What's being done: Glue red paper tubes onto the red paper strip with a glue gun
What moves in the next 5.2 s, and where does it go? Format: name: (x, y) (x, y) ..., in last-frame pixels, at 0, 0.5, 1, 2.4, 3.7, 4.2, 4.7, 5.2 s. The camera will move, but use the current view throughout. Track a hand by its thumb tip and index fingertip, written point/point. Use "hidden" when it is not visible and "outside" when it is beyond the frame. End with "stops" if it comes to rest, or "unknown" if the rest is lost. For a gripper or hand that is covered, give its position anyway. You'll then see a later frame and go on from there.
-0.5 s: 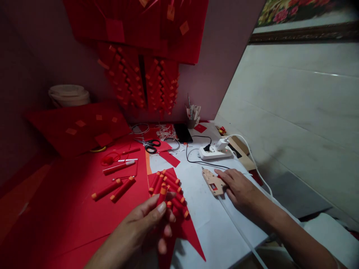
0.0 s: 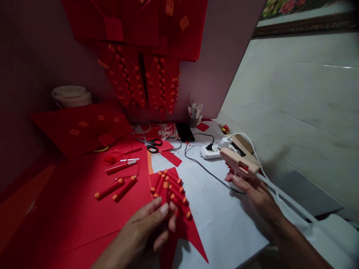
beige hot glue gun: (240, 164) (210, 188) (208, 190) (208, 189) hidden (216, 186) (221, 177) (224, 177)
red paper tube with orange ends: (165, 197) (174, 196) (174, 197) (175, 197) (173, 197) (173, 198) (172, 199) (172, 202)
left hand: (173, 203)/(174, 212) (172, 199)/(177, 240) (174, 199)/(179, 240) (174, 202)/(179, 244) (173, 201)/(179, 224) (174, 201)/(179, 247) (172, 203)/(177, 245) (175, 204)/(182, 248)
right hand: (233, 177)/(226, 175) (206, 204)/(197, 188) (205, 208)/(195, 202) (205, 208)/(203, 213) unknown

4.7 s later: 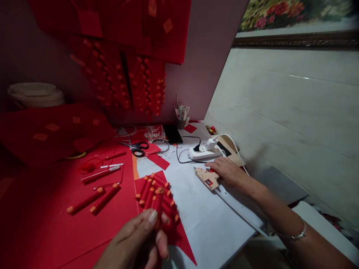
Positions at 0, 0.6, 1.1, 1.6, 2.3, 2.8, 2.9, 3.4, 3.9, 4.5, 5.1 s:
red paper tube with orange ends: (158, 206) (158, 209) (174, 236) (179, 221) (174, 226) (174, 227) (173, 227) (171, 227) stops
red paper strip with glued tubes: (160, 208) (160, 208) (160, 208) (155, 214) (159, 213) stops
right hand: (220, 174)/(205, 166) (218, 192)/(206, 182) (175, 246)/(168, 243) (179, 225)/(180, 226) (179, 230)/(173, 225) (178, 234)/(171, 222) (178, 233)/(171, 222) (176, 234)/(169, 222) (176, 234)/(166, 217) (175, 231)/(166, 215) (174, 231)/(167, 213)

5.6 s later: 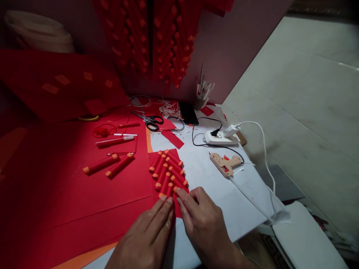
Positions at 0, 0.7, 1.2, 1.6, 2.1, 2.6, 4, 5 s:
left hand: (156, 233)/(174, 213) (155, 228)/(174, 204) (155, 219)/(174, 202) (162, 215)/(183, 202) (155, 214)/(181, 201) (155, 214)/(181, 203) (155, 183)/(155, 181) (158, 189)/(160, 197)
right hand: (184, 201)/(175, 190) (183, 200)/(174, 190) (183, 199)/(175, 189) (183, 197)/(178, 200) (192, 207)/(181, 196) (192, 205)/(180, 194) (191, 206)/(179, 194) (190, 204)/(178, 196)

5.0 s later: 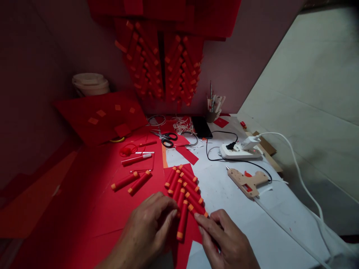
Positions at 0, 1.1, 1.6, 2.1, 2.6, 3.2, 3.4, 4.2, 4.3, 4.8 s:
left hand: (174, 207)/(177, 216) (173, 221)/(189, 209) (168, 226)/(190, 210) (169, 228)/(189, 212) (167, 225)/(190, 211) (171, 226)/(194, 218) (171, 227)/(196, 218) (183, 230)/(195, 216) (184, 233)/(194, 214) (186, 232)/(195, 213)

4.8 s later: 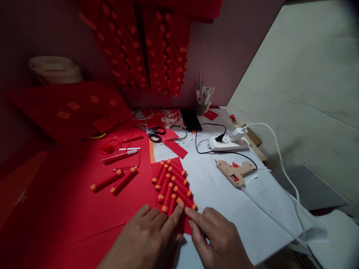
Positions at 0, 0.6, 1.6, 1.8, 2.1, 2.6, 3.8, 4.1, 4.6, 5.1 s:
left hand: (174, 229)/(183, 209) (177, 228)/(184, 207) (172, 229)/(178, 206) (174, 230)/(178, 207) (178, 228)/(179, 205) (177, 230)/(180, 204) (158, 208)/(162, 197) (160, 208)/(161, 207) (154, 188)/(152, 181) (163, 152)/(156, 157)
right hand: (198, 221)/(185, 210) (199, 221)/(185, 210) (197, 222)/(184, 210) (198, 222)/(185, 209) (200, 223)/(190, 204) (215, 219)/(209, 204) (197, 224)/(185, 214) (198, 221)/(185, 215) (197, 222)/(184, 214) (195, 225)/(183, 213)

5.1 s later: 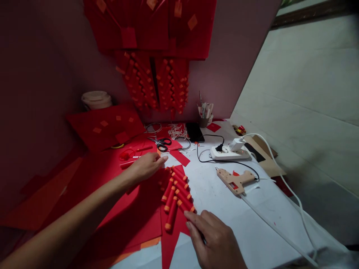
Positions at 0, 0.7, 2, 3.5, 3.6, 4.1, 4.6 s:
red paper tube with orange ends: (186, 211) (187, 209) (191, 205) (200, 215) (200, 215) (199, 213) (198, 209)
red paper strip with glued tubes: (176, 199) (178, 192) (182, 189) (187, 199) (187, 199) (187, 198) (184, 195)
left hand: (168, 159)/(163, 164) (173, 161)/(171, 161) (190, 203)/(190, 191) (197, 218)/(192, 205) (197, 219)/(193, 205) (197, 221)/(193, 202) (195, 215)/(193, 197)
right hand: (193, 226)/(183, 214) (193, 224)/(184, 214) (196, 223)/(188, 209) (197, 225)/(198, 209) (197, 225)/(198, 210) (197, 225)/(198, 209) (195, 224)/(197, 204)

